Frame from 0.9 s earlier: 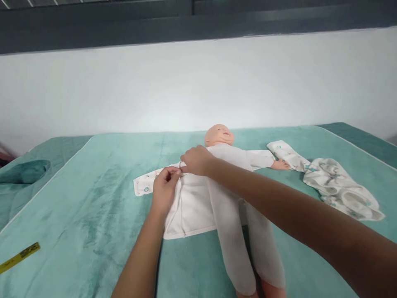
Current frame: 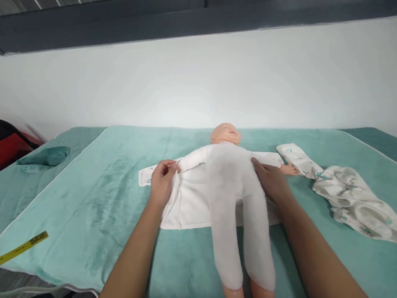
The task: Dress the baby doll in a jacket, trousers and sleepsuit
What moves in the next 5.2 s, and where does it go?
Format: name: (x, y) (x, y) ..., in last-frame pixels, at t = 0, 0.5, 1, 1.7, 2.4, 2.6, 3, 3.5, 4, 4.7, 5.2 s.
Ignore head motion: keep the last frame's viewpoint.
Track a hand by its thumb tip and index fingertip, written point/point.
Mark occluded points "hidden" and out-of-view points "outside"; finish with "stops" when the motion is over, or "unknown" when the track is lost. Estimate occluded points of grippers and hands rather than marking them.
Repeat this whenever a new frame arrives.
baby doll: (233, 180) (231, 178) (228, 175) (215, 186) (216, 188) (219, 188) (217, 185) (217, 186) (206, 184) (204, 182) (212, 188)
white printed baby jacket: (197, 195) (196, 192) (195, 191) (206, 189) (208, 186) (210, 186) (211, 184) (226, 186) (229, 190) (238, 184) (218, 180)
left hand: (176, 167)/(176, 165) (177, 167)/(177, 165) (181, 160)/(181, 159) (189, 180)/(187, 175) (211, 171)/(209, 162) (227, 171)/(227, 166) (211, 153)/(208, 148) (245, 160)/(246, 151) (227, 156)/(235, 156) (234, 161)/(236, 154) (209, 150)/(217, 151)
right hand: (252, 160)/(254, 177) (249, 161)/(244, 166) (238, 170)/(244, 159) (229, 172)/(228, 166) (235, 170)/(226, 169) (234, 171)/(227, 170) (234, 172)/(228, 171) (236, 178)/(224, 167) (245, 171)/(246, 165) (263, 170)/(256, 158) (276, 215)/(239, 192)

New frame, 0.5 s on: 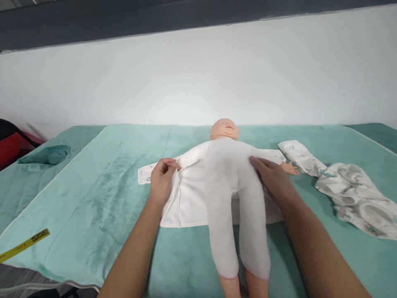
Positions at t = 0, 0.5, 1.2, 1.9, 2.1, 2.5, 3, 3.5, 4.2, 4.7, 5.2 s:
baby doll: (231, 175) (228, 173) (215, 184) (216, 186) (219, 186) (217, 183) (216, 184) (205, 182) (204, 180) (212, 186) (209, 192)
white printed baby jacket: (195, 190) (195, 189) (205, 188) (207, 184) (209, 184) (210, 182) (226, 184) (229, 187) (238, 182) (218, 178) (211, 180)
left hand: (176, 165)/(176, 163) (180, 158)/(180, 157) (187, 179)/(185, 173) (210, 168)/(208, 160) (226, 168)/(227, 164) (210, 151)/(208, 145) (246, 157)/(246, 148) (227, 154)/(235, 154) (234, 158)/(236, 151) (208, 147)/(216, 148) (195, 154)/(195, 149)
right hand: (249, 159)/(244, 164) (238, 168)/(245, 156) (229, 170)/(228, 163) (235, 168)/(226, 167) (234, 169)/(226, 168) (234, 170)/(228, 169) (236, 176)/(224, 165) (246, 169)/(247, 163) (263, 168)/(256, 155) (277, 214)/(238, 190) (252, 211)/(234, 194)

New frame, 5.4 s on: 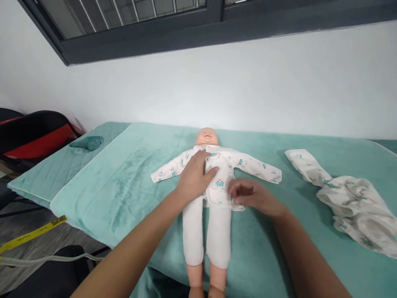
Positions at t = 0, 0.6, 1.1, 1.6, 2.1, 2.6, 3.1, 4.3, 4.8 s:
baby doll: (208, 184) (208, 184) (208, 184) (208, 184) (210, 169) (207, 164) (204, 165) (192, 208) (192, 208)
white printed baby jacket: (212, 175) (213, 175) (214, 176) (210, 175) (212, 160) (213, 158) (213, 159) (204, 173) (204, 173)
white printed baby trousers: (352, 205) (352, 205) (352, 205) (352, 205) (352, 205) (352, 205) (352, 205) hidden (219, 162)
left hand: (214, 167)/(211, 154) (212, 151)/(220, 143) (209, 152)/(219, 147) (179, 170)/(182, 171) (200, 158)/(197, 151) (172, 162)/(174, 153) (159, 157)/(161, 149) (197, 176)/(199, 156) (206, 161)/(211, 146)
right hand: (231, 199)/(231, 196) (230, 190)/(239, 201) (246, 167)/(243, 169) (235, 172)/(235, 179) (229, 163)/(227, 160) (228, 162)/(226, 156) (228, 164)/(224, 158) unknown

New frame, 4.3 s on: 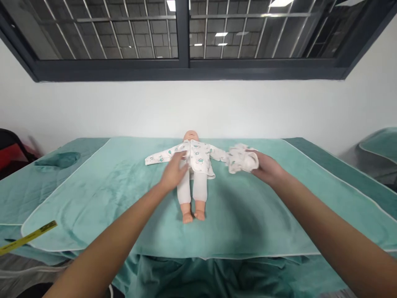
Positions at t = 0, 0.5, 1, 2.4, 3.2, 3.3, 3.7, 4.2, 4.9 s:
white printed baby trousers: hidden (201, 148) (199, 157) (199, 189) (194, 197) (194, 197) (193, 195) (190, 196) (193, 222)
left hand: (186, 166)/(186, 152) (195, 144)/(196, 137) (174, 136)/(172, 124) (197, 174)/(200, 175) (192, 165)/(195, 160) (192, 167)/(197, 163) (189, 168)/(194, 165) (190, 182)/(189, 174) (199, 204)/(199, 199)

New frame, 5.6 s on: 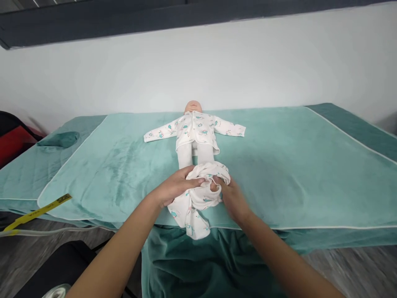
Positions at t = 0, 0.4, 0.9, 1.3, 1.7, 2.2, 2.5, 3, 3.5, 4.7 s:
white printed baby trousers: (200, 195) (200, 191) (197, 182) (195, 181) (196, 173) (193, 173) (192, 172) (188, 173) (183, 171) (189, 170)
left hand: (207, 181)/(208, 171) (214, 180)/(211, 170) (202, 160)/(199, 159) (200, 174)/(202, 164) (198, 160)/(195, 156) (191, 154)/(190, 151) (192, 157)/(193, 160) (181, 156)/(185, 157) (176, 155)/(182, 153) (185, 167)/(188, 162)
right hand: (213, 176)/(209, 171) (213, 176)/(208, 169) (209, 174)/(209, 163) (209, 169)/(204, 165) (213, 169)/(212, 162) (209, 157)/(207, 149) (194, 153)/(197, 154) (186, 165)/(184, 159) (180, 171)/(178, 163) (183, 156)/(182, 157)

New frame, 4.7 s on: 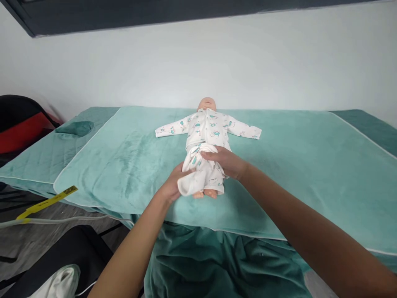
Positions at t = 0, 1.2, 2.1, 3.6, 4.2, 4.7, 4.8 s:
white printed baby trousers: (202, 171) (200, 195) (200, 186) (203, 172) (203, 172) (203, 178) (203, 179)
left hand: (200, 167)/(201, 162) (196, 198)/(190, 188) (191, 187)/(187, 179) (188, 150)/(187, 142) (166, 143)/(165, 143) (186, 164)/(189, 163) (186, 166)/(187, 166)
right hand: (198, 155)/(195, 156) (200, 178)/(200, 177) (197, 180)/(197, 175) (212, 148)/(215, 142) (252, 146)/(258, 147) (218, 171)/(222, 173) (219, 175)/(224, 177)

